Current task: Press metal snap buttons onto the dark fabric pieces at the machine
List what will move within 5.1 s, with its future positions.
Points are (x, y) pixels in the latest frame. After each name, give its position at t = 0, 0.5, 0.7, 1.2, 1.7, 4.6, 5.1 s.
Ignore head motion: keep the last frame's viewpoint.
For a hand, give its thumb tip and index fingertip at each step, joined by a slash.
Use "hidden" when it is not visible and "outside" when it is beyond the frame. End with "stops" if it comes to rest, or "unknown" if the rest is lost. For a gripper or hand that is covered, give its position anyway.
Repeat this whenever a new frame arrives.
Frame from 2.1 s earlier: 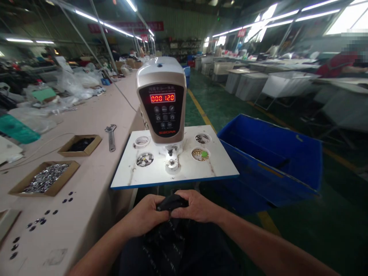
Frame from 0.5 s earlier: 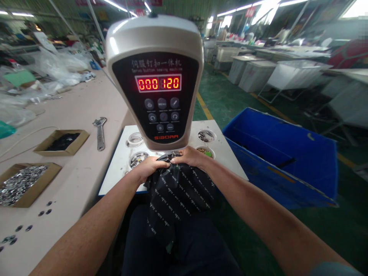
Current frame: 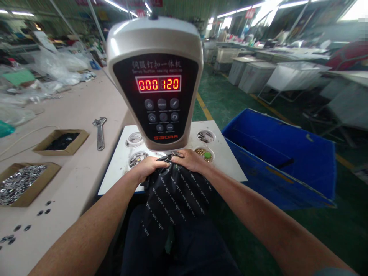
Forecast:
left hand: (170, 166)/(169, 166) (167, 167)/(162, 168) stops

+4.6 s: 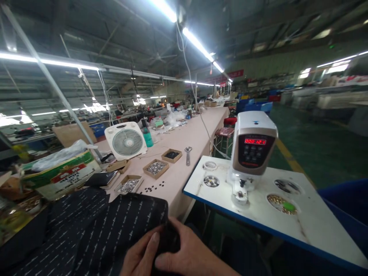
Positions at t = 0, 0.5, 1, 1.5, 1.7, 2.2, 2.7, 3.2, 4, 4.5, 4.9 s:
dark printed fabric piece: (129, 228) (184, 230) (190, 229) (206, 246) (216, 256) (199, 257) (203, 263) (208, 263) (196, 264) (183, 260) (174, 254)
left hand: (158, 236)/(166, 229) (176, 220)/(166, 183) (187, 202)/(185, 209) (192, 206)/(181, 176) (211, 231)/(206, 186) (196, 228)/(198, 230) (203, 229)/(203, 226) (197, 227)/(199, 227) (193, 245)/(196, 241) (181, 245)/(185, 242) (174, 236)/(179, 235)
right hand: (156, 268)/(151, 226) (198, 217)/(197, 219) (217, 230)/(215, 227) (214, 221)/(209, 218) (214, 236)/(205, 225) (230, 229)/(223, 228) (219, 230)/(220, 229) (213, 226)/(211, 222) (196, 229)/(194, 225) (184, 228)/(182, 223) (178, 227)/(177, 222)

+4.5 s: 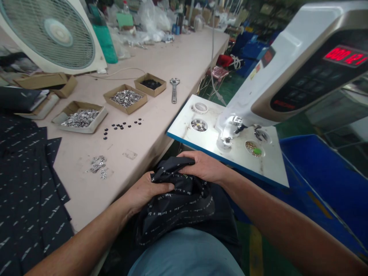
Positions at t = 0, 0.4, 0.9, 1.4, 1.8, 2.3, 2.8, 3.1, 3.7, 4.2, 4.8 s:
dark printed fabric piece: (175, 199) (165, 194) (177, 204) (182, 200) stops
left hand: (174, 187)/(174, 182) (165, 180)/(168, 176) (175, 198)/(170, 199) (176, 210)/(173, 207) (176, 211)/(177, 207) (176, 211)/(174, 208) stops
right hand: (178, 172)/(174, 166) (168, 170)/(165, 164) (126, 162)/(125, 161) (109, 156)/(108, 156) (110, 161)/(109, 162) (114, 159)/(107, 162) (112, 160)/(112, 164) (111, 160)/(116, 163) (110, 159)/(115, 162) (112, 159)/(113, 163) (113, 162)/(108, 165)

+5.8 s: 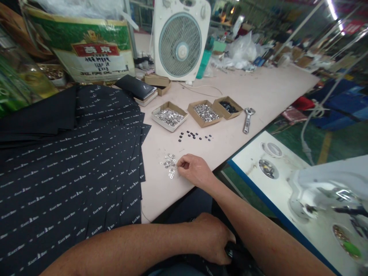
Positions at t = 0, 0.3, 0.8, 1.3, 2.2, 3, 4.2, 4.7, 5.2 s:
dark printed fabric piece: (240, 258) (241, 259) (240, 259) (239, 258) (239, 259) (239, 259) (239, 259) (244, 263) (250, 267)
small metal snap button: hidden hidden hidden hidden hidden hidden (177, 171) (186, 146) hidden
left hand: (230, 263)/(232, 255) (230, 263)/(228, 254) (229, 263)/(231, 255) (230, 264)/(235, 254) (230, 262)/(235, 253) (229, 262)/(233, 254) (229, 262)/(229, 254) (224, 247)/(230, 252) (223, 249)/(228, 251)
right hand: (183, 169)/(178, 169) (184, 169)/(175, 162) (183, 171)/(175, 171) (183, 170)/(175, 171) (180, 169)/(174, 170) (181, 168)/(173, 165) (182, 173)/(177, 174) (188, 146)/(185, 145) (186, 141)/(183, 143)

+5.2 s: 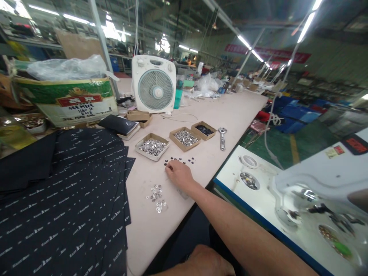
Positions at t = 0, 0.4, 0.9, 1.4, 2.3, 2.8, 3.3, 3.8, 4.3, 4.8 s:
right hand: (169, 169)/(167, 171) (205, 205)/(207, 201) outside outside outside outside outside outside outside outside

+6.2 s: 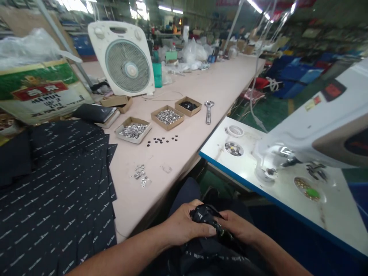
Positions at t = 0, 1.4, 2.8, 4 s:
dark printed fabric piece: (210, 239) hidden hidden (257, 248)
right hand: (213, 219)/(214, 232) (161, 189)/(160, 192) (281, 182)/(279, 186) (286, 172)/(288, 174)

